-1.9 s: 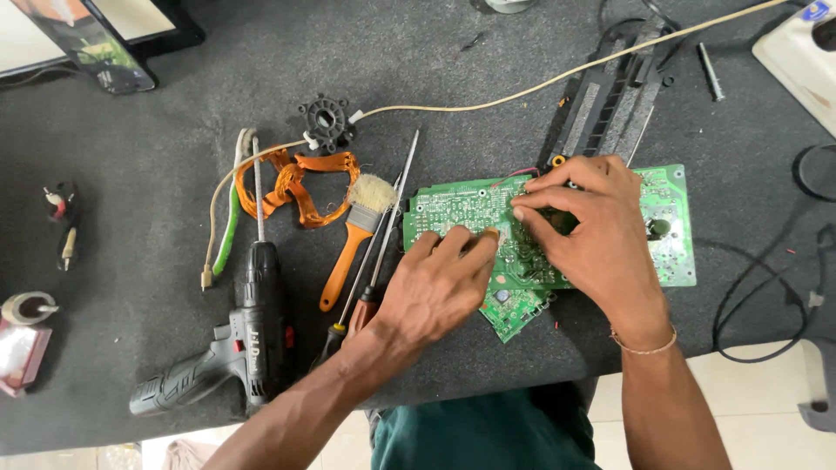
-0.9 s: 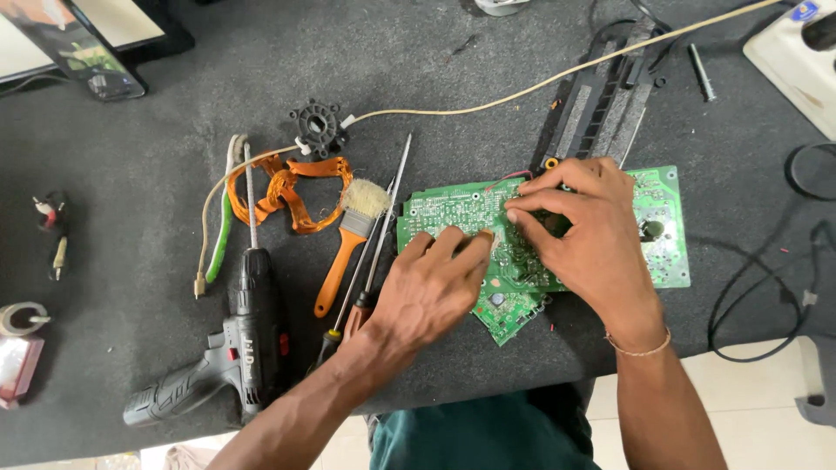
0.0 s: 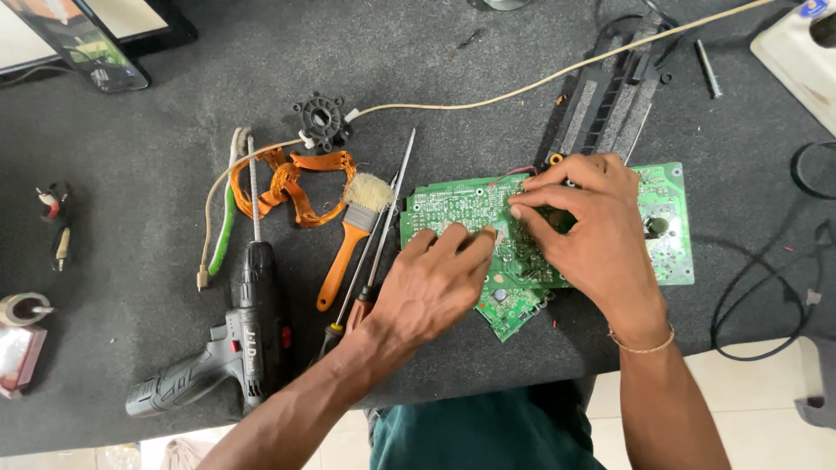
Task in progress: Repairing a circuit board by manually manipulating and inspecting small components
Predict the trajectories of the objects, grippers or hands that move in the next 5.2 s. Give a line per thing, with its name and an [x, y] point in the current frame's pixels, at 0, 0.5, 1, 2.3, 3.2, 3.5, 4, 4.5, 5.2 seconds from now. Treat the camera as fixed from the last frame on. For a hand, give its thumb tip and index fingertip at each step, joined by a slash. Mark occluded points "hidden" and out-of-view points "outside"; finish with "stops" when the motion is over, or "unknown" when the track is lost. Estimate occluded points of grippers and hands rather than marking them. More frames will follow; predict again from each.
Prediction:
small flat metal blade: [515, 209] [519, 206] [515, 208] [514, 211] [517, 209] [516, 207] [512, 206] [517, 219] [531, 307]
left hand: [485, 246]/[486, 239] [486, 243]/[488, 234] [480, 246]/[486, 239] [487, 244]/[486, 241] [466, 216]/[466, 219] [424, 244]/[431, 240] [430, 265]/[429, 245] [454, 289]/[457, 264] [481, 318]/[478, 286]
right hand: [512, 203]/[510, 201] [515, 200]/[515, 199] [509, 204]/[510, 201] [507, 206]/[510, 205] [514, 204]/[512, 199] [513, 204]/[512, 200] [509, 203]/[506, 199] [515, 220]/[513, 220] [519, 326]/[524, 304]

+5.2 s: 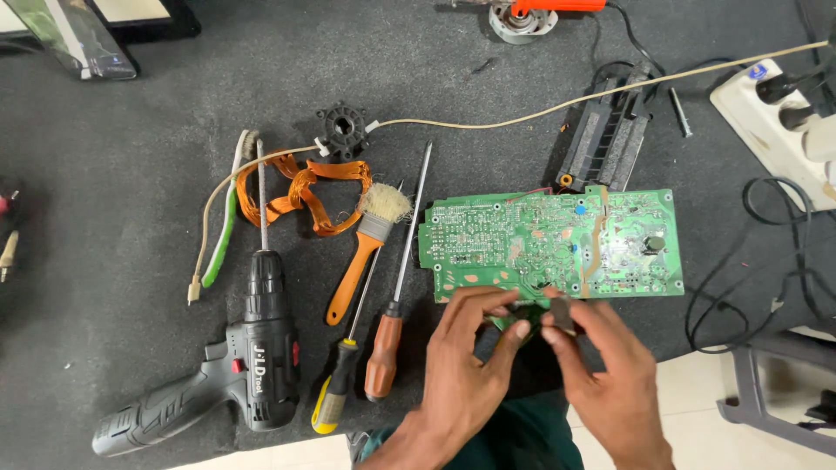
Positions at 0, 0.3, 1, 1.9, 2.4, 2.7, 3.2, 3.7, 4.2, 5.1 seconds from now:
small flat metal blade: [560, 313] [578, 274] [546, 250] hidden hidden hidden hidden hidden hidden hidden
left hand: [524, 323]/[517, 293] [500, 304]/[502, 280] [506, 304]/[499, 267] stops
right hand: [549, 332]/[553, 311] [589, 296]/[573, 269] [556, 253]/[543, 240] [547, 257]/[520, 247] [527, 248]/[522, 249] [530, 248]/[520, 246] [530, 252]/[526, 255] [539, 264]/[522, 247] [527, 257]/[522, 245] [564, 261]/[531, 248]

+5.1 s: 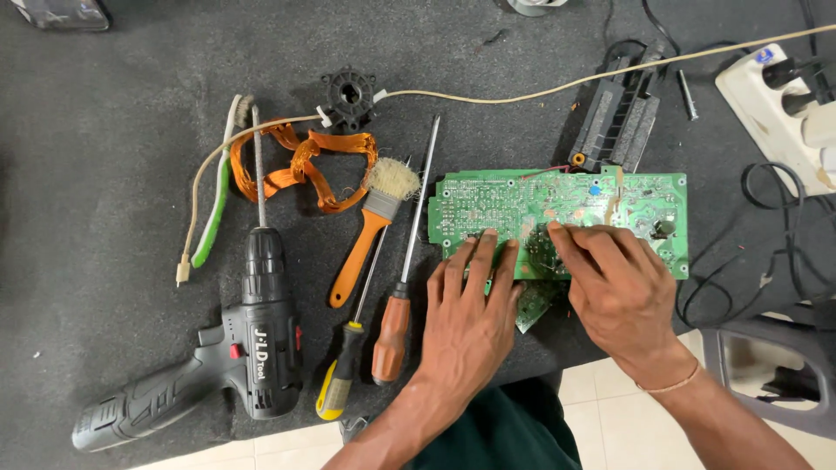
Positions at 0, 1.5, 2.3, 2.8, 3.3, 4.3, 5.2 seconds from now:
left hand: [516, 284]/[512, 244] [520, 277]/[522, 236] [520, 279]/[522, 238] [512, 277]/[521, 239] [495, 284]/[520, 242] [497, 280]/[519, 242] [510, 277]/[521, 240]
right hand: [584, 240]/[549, 227] [561, 245]/[552, 235] [566, 254]/[552, 237] [570, 260]/[551, 242] [572, 242]/[554, 234] [573, 246]/[554, 239] [572, 250]/[554, 240]

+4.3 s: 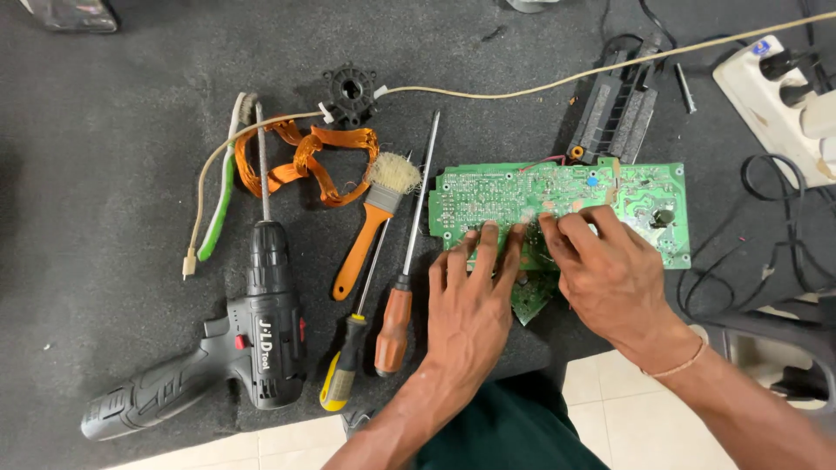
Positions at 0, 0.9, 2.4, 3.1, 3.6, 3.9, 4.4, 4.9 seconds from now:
left hand: [498, 272]/[519, 235] [511, 269]/[520, 232] [504, 269]/[520, 232] [518, 264]/[520, 230] [519, 265]/[520, 232] [518, 270]/[519, 236] [513, 269]/[520, 232] [507, 273]/[519, 238]

